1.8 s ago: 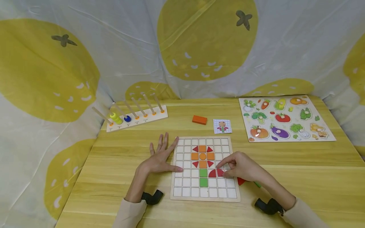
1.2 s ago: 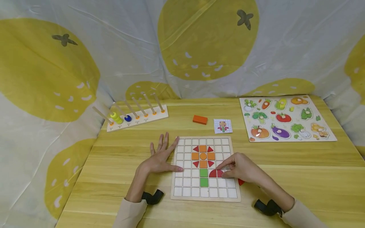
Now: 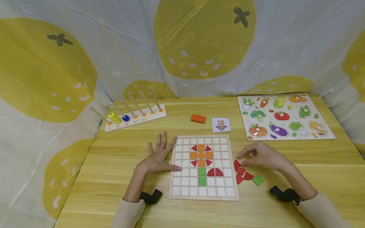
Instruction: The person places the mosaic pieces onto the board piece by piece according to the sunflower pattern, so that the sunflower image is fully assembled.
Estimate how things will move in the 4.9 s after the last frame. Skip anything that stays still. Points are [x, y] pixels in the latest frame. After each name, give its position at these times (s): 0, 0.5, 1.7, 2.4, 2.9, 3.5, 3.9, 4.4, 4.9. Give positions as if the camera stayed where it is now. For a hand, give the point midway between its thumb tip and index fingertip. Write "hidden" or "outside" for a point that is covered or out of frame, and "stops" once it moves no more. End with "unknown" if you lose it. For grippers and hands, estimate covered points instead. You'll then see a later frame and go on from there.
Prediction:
red quarter-circle mosaic piece: [237, 165] [240, 161] [246, 161] [245, 164] [231, 164] [212, 182] stops
right hand: [236, 163] [236, 161] [243, 164] [240, 167] [225, 166] [206, 184] stops

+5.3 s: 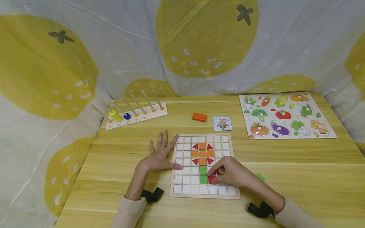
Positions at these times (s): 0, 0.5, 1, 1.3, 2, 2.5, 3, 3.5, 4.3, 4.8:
red quarter-circle mosaic piece: [242, 171] [242, 171] [242, 170] [243, 168] [243, 168] [240, 163] [240, 163] [238, 160] stops
red quarter-circle mosaic piece: [250, 176] [250, 176] [250, 176] [251, 175] [250, 174] [247, 166] [247, 166] [245, 161] [244, 156] [244, 156]
green square mosaic piece: [261, 177] [261, 177] [261, 177] [261, 177] [259, 178] [254, 171] [253, 171] [254, 165] [207, 183] [205, 189]
right hand: [206, 181] [222, 168] [239, 171] [241, 170] [255, 175] [252, 170] [250, 170] [253, 166] [206, 186] [203, 192]

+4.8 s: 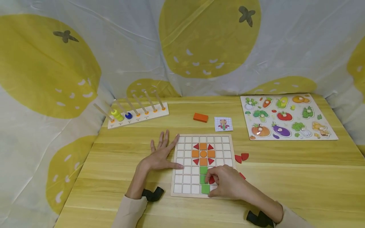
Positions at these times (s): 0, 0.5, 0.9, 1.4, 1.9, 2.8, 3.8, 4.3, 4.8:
red quarter-circle mosaic piece: [238, 159] [238, 159] [238, 159] [238, 159] [238, 159] [240, 156] [243, 155] [238, 151] [201, 168]
red quarter-circle mosaic piece: [245, 156] [245, 156] [245, 156] [245, 156] [245, 156] [247, 154] [251, 156] stops
right hand: [203, 192] [200, 192] [199, 192] [211, 174] [240, 158] [238, 160] [239, 157] [234, 154] [197, 170]

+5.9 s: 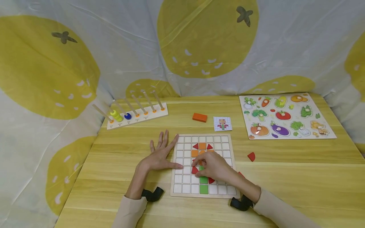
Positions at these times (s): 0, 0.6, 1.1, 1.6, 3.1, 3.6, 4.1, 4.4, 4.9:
red quarter-circle mosaic piece: [252, 156] [252, 156] [252, 156] [252, 156] [248, 158] [246, 157] [243, 159] [243, 160] [236, 154]
right hand: [190, 173] [190, 172] [189, 172] [189, 172] [246, 160] [245, 159] [243, 161] [241, 160] [233, 157]

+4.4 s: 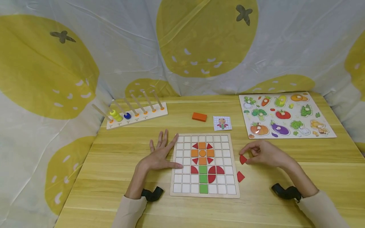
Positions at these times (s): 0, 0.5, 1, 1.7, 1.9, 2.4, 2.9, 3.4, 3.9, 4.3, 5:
red quarter-circle mosaic piece: [243, 160] [236, 153] [192, 169] [187, 170] stops
red quarter-circle mosaic piece: [240, 177] [240, 177] [240, 177] [240, 177] [240, 177] [240, 177] [240, 177] [240, 177] [240, 177] [240, 176] [243, 166]
right hand: [240, 160] [233, 156] [191, 170] [183, 172] [183, 171] [182, 171] [183, 171] [184, 171] [215, 162] [239, 172] [240, 168]

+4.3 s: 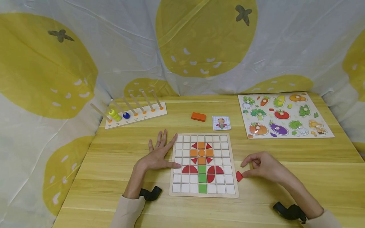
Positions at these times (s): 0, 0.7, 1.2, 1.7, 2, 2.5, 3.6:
red quarter-circle mosaic piece: [239, 176] [243, 166] [244, 162] [208, 170] [194, 178] stops
right hand: [238, 172] [239, 168] [241, 165] [206, 173] [192, 182] [190, 182] [193, 179]

